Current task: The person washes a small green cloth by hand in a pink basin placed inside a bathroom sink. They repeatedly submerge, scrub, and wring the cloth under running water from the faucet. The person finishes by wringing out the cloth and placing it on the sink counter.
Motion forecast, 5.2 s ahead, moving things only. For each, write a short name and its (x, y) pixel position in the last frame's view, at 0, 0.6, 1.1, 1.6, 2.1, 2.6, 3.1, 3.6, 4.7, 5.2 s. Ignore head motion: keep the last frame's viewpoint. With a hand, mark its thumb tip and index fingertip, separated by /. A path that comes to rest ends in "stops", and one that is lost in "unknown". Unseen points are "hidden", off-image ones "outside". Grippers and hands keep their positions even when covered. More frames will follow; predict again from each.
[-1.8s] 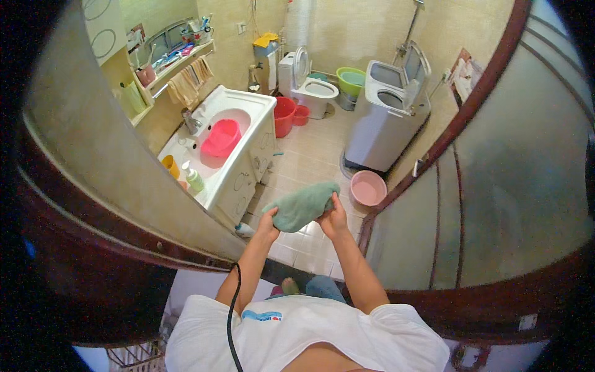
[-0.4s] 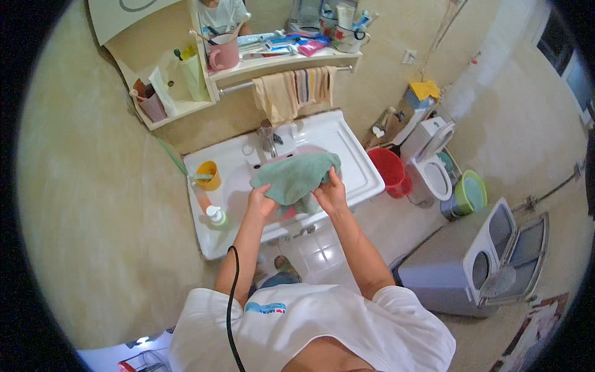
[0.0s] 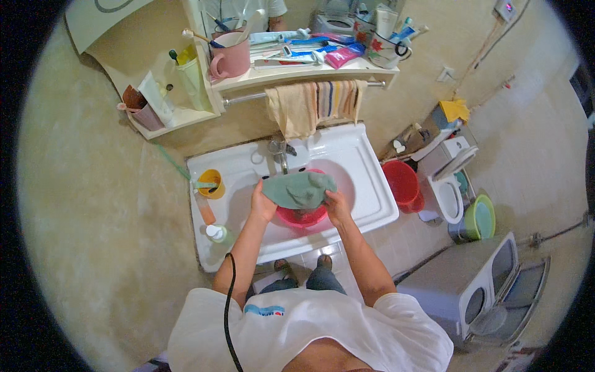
small green cloth: (298, 190) (293, 201) (306, 195) (301, 198) (297, 206) (302, 195) (300, 205) (300, 205) (297, 201) (295, 208)
left hand: (263, 180)/(275, 176) (274, 197)/(276, 191) (296, 199)/(293, 191) (284, 194)/(274, 188) (296, 205)/(291, 204) (282, 193)/(291, 191) (276, 195)/(286, 191) (276, 193)/(286, 190) (279, 194)/(277, 183) (285, 200)/(282, 197)
right hand: (329, 189)/(323, 183) (314, 206)/(308, 193) (315, 188)/(314, 183) (311, 183)/(308, 176) (301, 206)/(298, 195) (284, 203)/(286, 200) (292, 154)/(288, 165) (282, 146)/(277, 159) (303, 182)/(302, 184) (297, 204)/(295, 196)

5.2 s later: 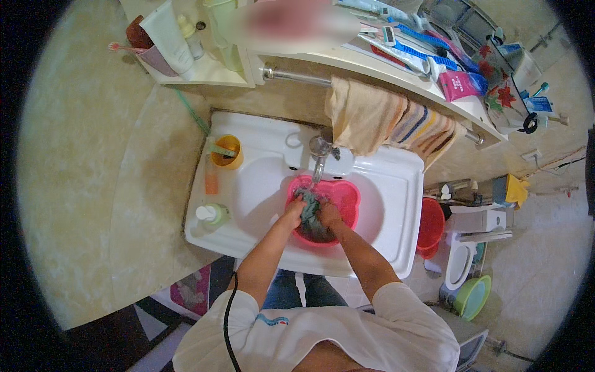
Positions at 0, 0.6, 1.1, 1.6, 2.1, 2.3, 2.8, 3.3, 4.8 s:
left hand: (306, 200)/(305, 194) (309, 192)/(319, 196) (304, 200)/(305, 197) (303, 195)/(313, 198) (302, 193)/(306, 186) (302, 191)/(308, 179) (300, 190)/(306, 179) (302, 189)/(308, 179) (310, 190)/(316, 181)
right hand: (316, 209)/(318, 200) (317, 195)/(321, 199) (319, 216)/(319, 206) (300, 207)/(304, 209) (333, 198)/(334, 187) (337, 176)/(343, 168) (326, 149)/(319, 152) (325, 150)/(319, 152) (342, 168)/(335, 169)

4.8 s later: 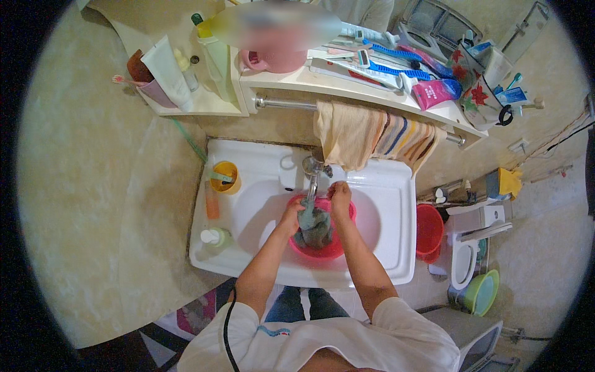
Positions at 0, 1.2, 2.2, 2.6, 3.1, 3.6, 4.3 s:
left hand: (304, 207)/(309, 198) (299, 210)/(309, 210) (302, 203)/(307, 203) (297, 206)/(300, 190) (290, 205)/(292, 188) (294, 204)/(297, 205) (295, 203)/(304, 202)
right hand: (332, 183)/(326, 185) (290, 230)/(295, 225) (312, 206)/(311, 205) (321, 217)/(322, 210) (327, 216)/(328, 201) (319, 202)/(312, 199) (296, 223)/(298, 222)

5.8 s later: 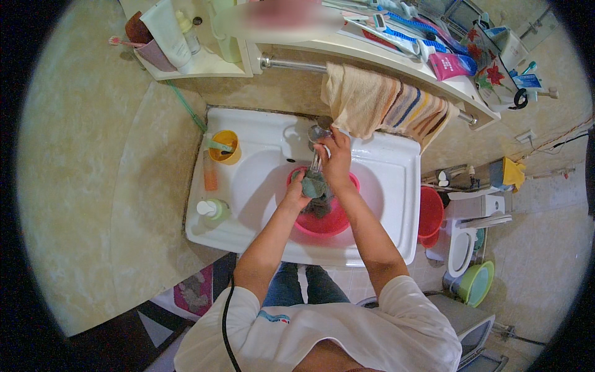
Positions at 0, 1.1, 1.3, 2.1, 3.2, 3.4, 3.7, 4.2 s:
chrome faucet lever: (318, 137) (319, 137) (333, 133) stops
left hand: (301, 168)/(312, 169) (301, 167)/(311, 169) (302, 168)/(312, 169) (284, 177)/(294, 179) (300, 169)/(299, 172) (303, 178)/(311, 184) (292, 171)/(303, 170) (311, 178)/(320, 183)
right hand: (317, 147)/(322, 142) (322, 148)/(327, 141) (327, 173)/(330, 170) (284, 180)/(291, 183) (340, 168)/(338, 170) (349, 169)/(346, 168) (324, 192)/(324, 180) (314, 183)/(321, 184)

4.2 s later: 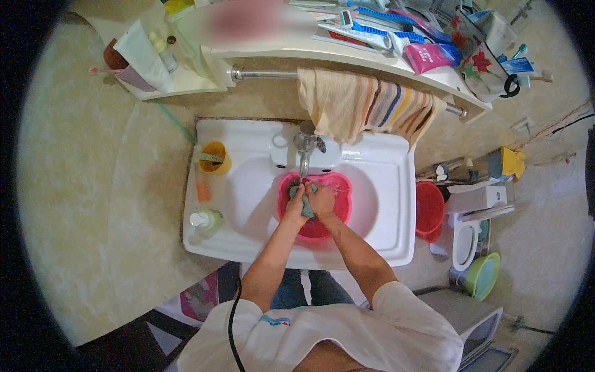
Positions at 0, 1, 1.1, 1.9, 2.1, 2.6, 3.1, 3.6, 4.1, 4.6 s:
left hand: (298, 183)/(308, 188) (298, 187)/(310, 191) (299, 187)/(311, 191) (296, 196)/(300, 197) (297, 198)/(301, 198) (299, 187)/(309, 190) (305, 187)/(321, 193) (288, 185)/(305, 185) stops
right hand: (302, 188)/(309, 188) (303, 189)/(309, 195) (307, 186)/(312, 194) (313, 203)/(321, 192) (311, 208)/(317, 195) (293, 207)/(302, 208) (315, 185)/(320, 194) (324, 192)/(322, 196) (316, 203)/(316, 199) (303, 216)/(304, 205)

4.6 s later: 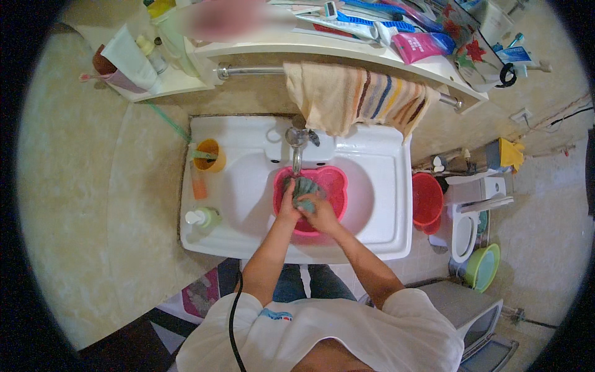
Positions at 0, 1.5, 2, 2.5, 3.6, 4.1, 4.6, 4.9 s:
left hand: (290, 179)/(304, 181) (288, 174)/(300, 175) (272, 175)/(289, 172) (289, 179)/(301, 180) (284, 172)/(298, 171) (278, 174)/(294, 173) (295, 174)/(303, 176) (296, 177)/(303, 179)
right hand: (301, 210)/(301, 199) (313, 184)/(316, 191) (300, 212)/(293, 197) (291, 189)/(297, 186) (303, 193)/(304, 191) (314, 199)/(313, 184) (296, 175)/(302, 178) (300, 172)/(304, 177)

